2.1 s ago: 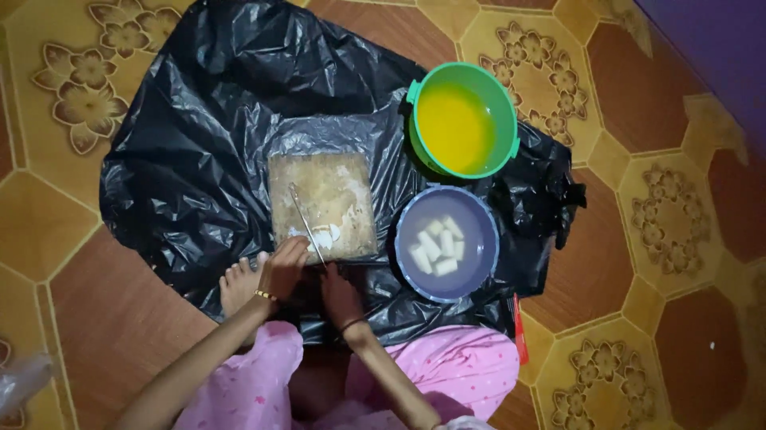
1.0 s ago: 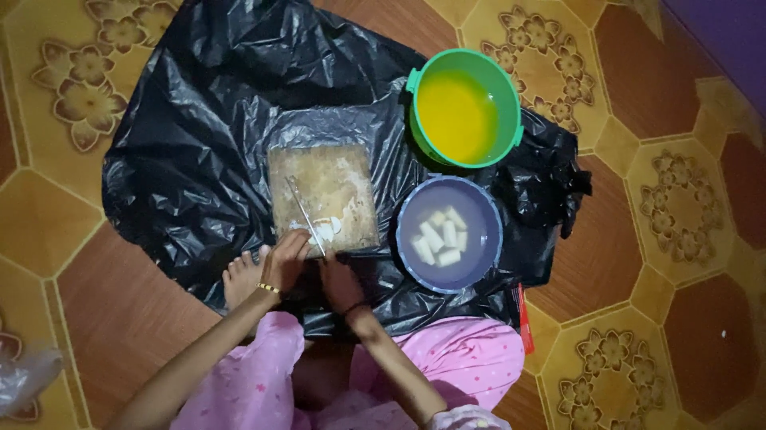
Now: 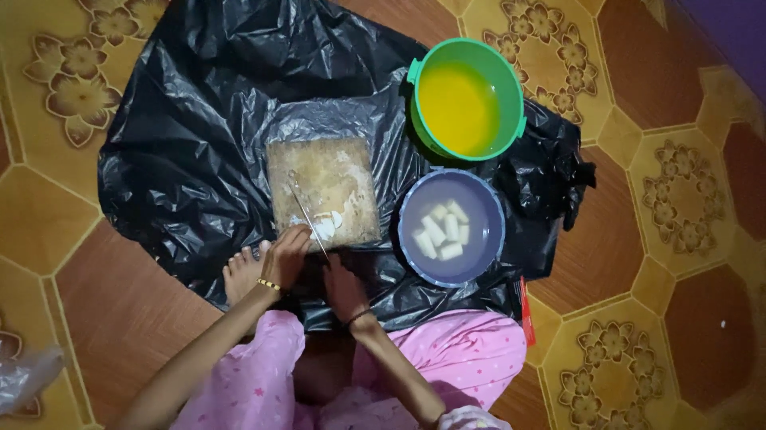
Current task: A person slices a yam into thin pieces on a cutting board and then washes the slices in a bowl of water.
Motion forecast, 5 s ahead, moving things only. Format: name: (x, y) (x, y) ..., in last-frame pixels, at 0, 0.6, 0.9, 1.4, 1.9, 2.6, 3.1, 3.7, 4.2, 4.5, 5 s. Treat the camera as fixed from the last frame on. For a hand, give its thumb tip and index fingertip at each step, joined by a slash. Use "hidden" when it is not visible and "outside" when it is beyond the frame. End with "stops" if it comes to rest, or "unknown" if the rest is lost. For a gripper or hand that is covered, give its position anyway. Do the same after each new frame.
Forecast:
kitchen knife: (312, 228) (307, 217) (308, 220) (315, 224) (309, 222) (310, 217) (314, 218) (312, 227) (311, 228) (320, 231) (328, 236)
right hand: (326, 270)/(327, 267) (320, 261)/(324, 260) (320, 263)/(324, 262) (327, 269)/(331, 265) (322, 266)/(326, 263) (322, 261)/(328, 260) (326, 261)/(332, 260) (325, 272)/(330, 268) (327, 274)/(329, 270) (333, 277)/(337, 276) (337, 275)/(341, 275)

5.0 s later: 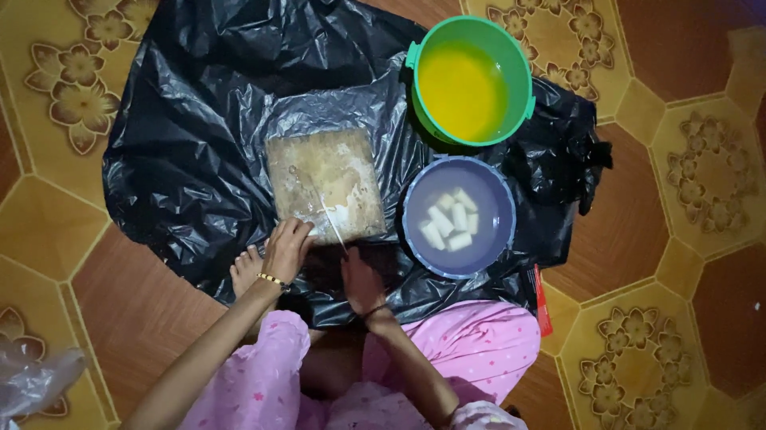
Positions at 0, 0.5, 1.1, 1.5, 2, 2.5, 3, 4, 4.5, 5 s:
kitchen knife: (333, 223) (326, 237) (317, 221) (324, 234) (312, 212) (313, 212) (317, 224) (317, 224) (314, 217) (318, 226)
right hand: (343, 262)/(347, 262) (336, 273)/(344, 265) (330, 261)/(333, 256) (335, 275)/(340, 268) (328, 260)/(331, 252) (325, 255)/(329, 242) (330, 266)/(335, 264) (332, 267)/(335, 259) (327, 260)/(332, 260) (331, 270)/(335, 268)

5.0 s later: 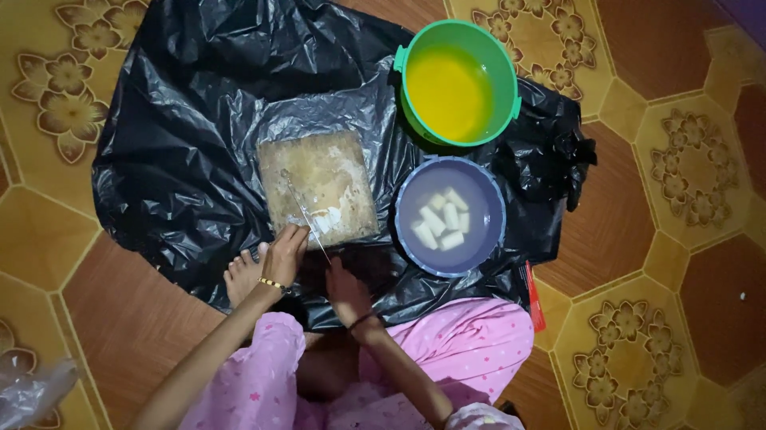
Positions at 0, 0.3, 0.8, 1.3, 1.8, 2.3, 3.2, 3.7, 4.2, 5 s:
kitchen knife: (314, 231) (309, 221) (314, 219) (307, 222) (307, 216) (311, 224) (313, 216) (309, 226) (309, 217) (310, 226)
right hand: (327, 274)/(331, 272) (324, 267)/(328, 264) (328, 260)/(336, 256) (323, 267)/(327, 263) (319, 253)/(326, 256) (328, 266)/(330, 260) (321, 252)/(329, 263) (325, 268)/(328, 259) (324, 259)/(330, 252) (326, 270)/(331, 260)

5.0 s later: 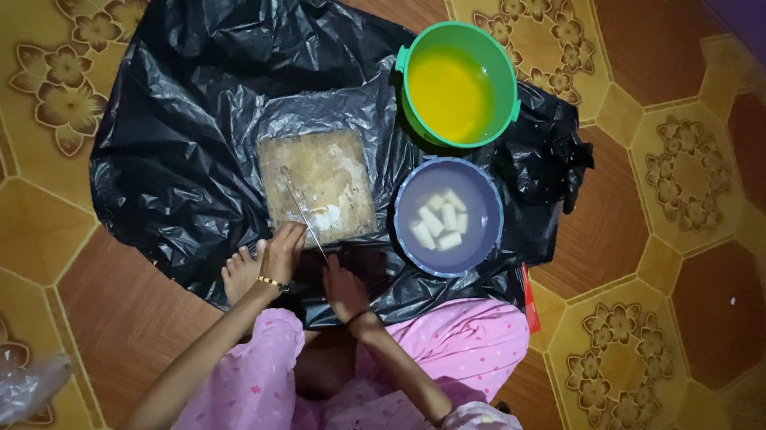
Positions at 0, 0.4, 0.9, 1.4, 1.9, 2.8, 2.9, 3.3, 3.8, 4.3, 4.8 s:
kitchen knife: (310, 228) (307, 218) (323, 211) (311, 219) (309, 219) (306, 211) (306, 213) (310, 217) (320, 214) (311, 221) (308, 217)
right hand: (326, 272)/(330, 263) (325, 262)/(330, 254) (335, 246)/(342, 245) (330, 264)/(334, 265) (323, 261)/(326, 255) (319, 254)/(325, 243) (318, 252)/(324, 238) (324, 260)/(328, 252) (330, 256)/(334, 248) (327, 266)/(330, 264) (322, 265)/(326, 256)

